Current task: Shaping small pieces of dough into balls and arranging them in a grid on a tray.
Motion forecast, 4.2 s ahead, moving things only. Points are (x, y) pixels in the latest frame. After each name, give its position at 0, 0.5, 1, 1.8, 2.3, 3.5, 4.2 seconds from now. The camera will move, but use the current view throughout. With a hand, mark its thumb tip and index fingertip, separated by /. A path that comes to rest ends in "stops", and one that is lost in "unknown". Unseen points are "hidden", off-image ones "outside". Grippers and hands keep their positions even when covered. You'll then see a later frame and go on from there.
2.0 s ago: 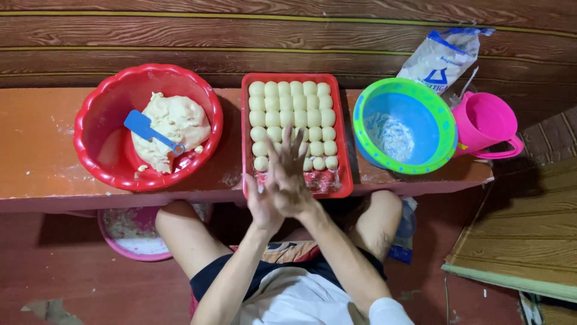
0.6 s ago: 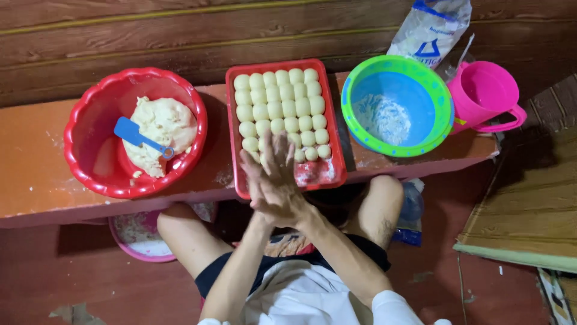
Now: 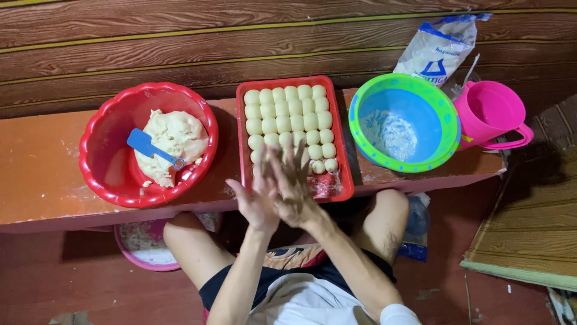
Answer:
left hand: (227, 183)/(264, 144) (226, 178)/(271, 146) (229, 176)/(271, 150) (240, 176)/(273, 164) (219, 169)/(267, 155) (225, 176)/(276, 157) (227, 170)/(262, 145)
right hand: (271, 188)/(269, 143) (255, 211)/(252, 160) (249, 207)/(243, 163) (249, 212)/(242, 158) (249, 198)/(244, 146) (252, 207)/(244, 153) (238, 215)/(233, 161)

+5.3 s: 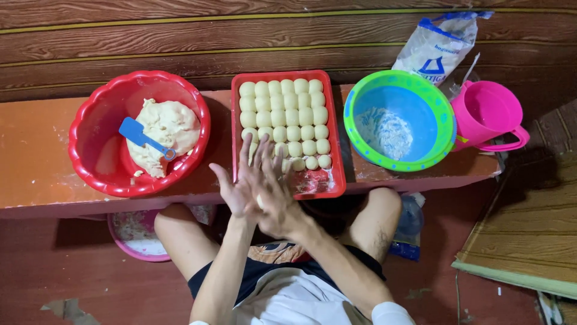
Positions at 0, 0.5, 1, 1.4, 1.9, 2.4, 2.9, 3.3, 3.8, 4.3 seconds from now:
small dough ball: (261, 201) hidden hidden hidden hidden hidden (256, 207) (259, 202) (264, 196) (268, 190)
left hand: (209, 171)/(250, 137) (223, 177)/(256, 145) (238, 209)/(245, 165) (238, 217)/(241, 175) (227, 184)/(268, 156) (224, 182)/(264, 154) (218, 179)/(252, 151) (217, 178)/(259, 150) (223, 210)/(234, 172) (218, 159)/(260, 132)
right hand: (243, 208)/(241, 156) (237, 222)/(228, 168) (245, 208)/(234, 156) (251, 197)/(248, 151) (253, 196)/(250, 148) (250, 200)/(247, 152) (239, 216)/(235, 165) (235, 216)/(235, 166) (248, 192)/(246, 141) (269, 160)/(267, 153)

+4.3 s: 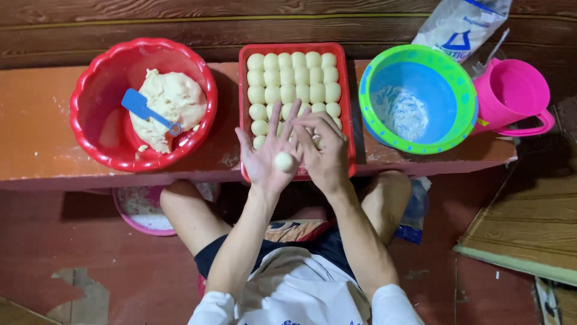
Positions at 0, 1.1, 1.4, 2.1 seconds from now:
small dough ball: (284, 162) hidden hidden (272, 160)
left hand: (232, 126)/(278, 99) (234, 161)/(273, 137) (241, 159)/(277, 136) (223, 131)/(271, 109)
right hand: (289, 130)/(287, 122) (266, 172)/(267, 121) (270, 154)/(266, 105) (269, 171)/(264, 148)

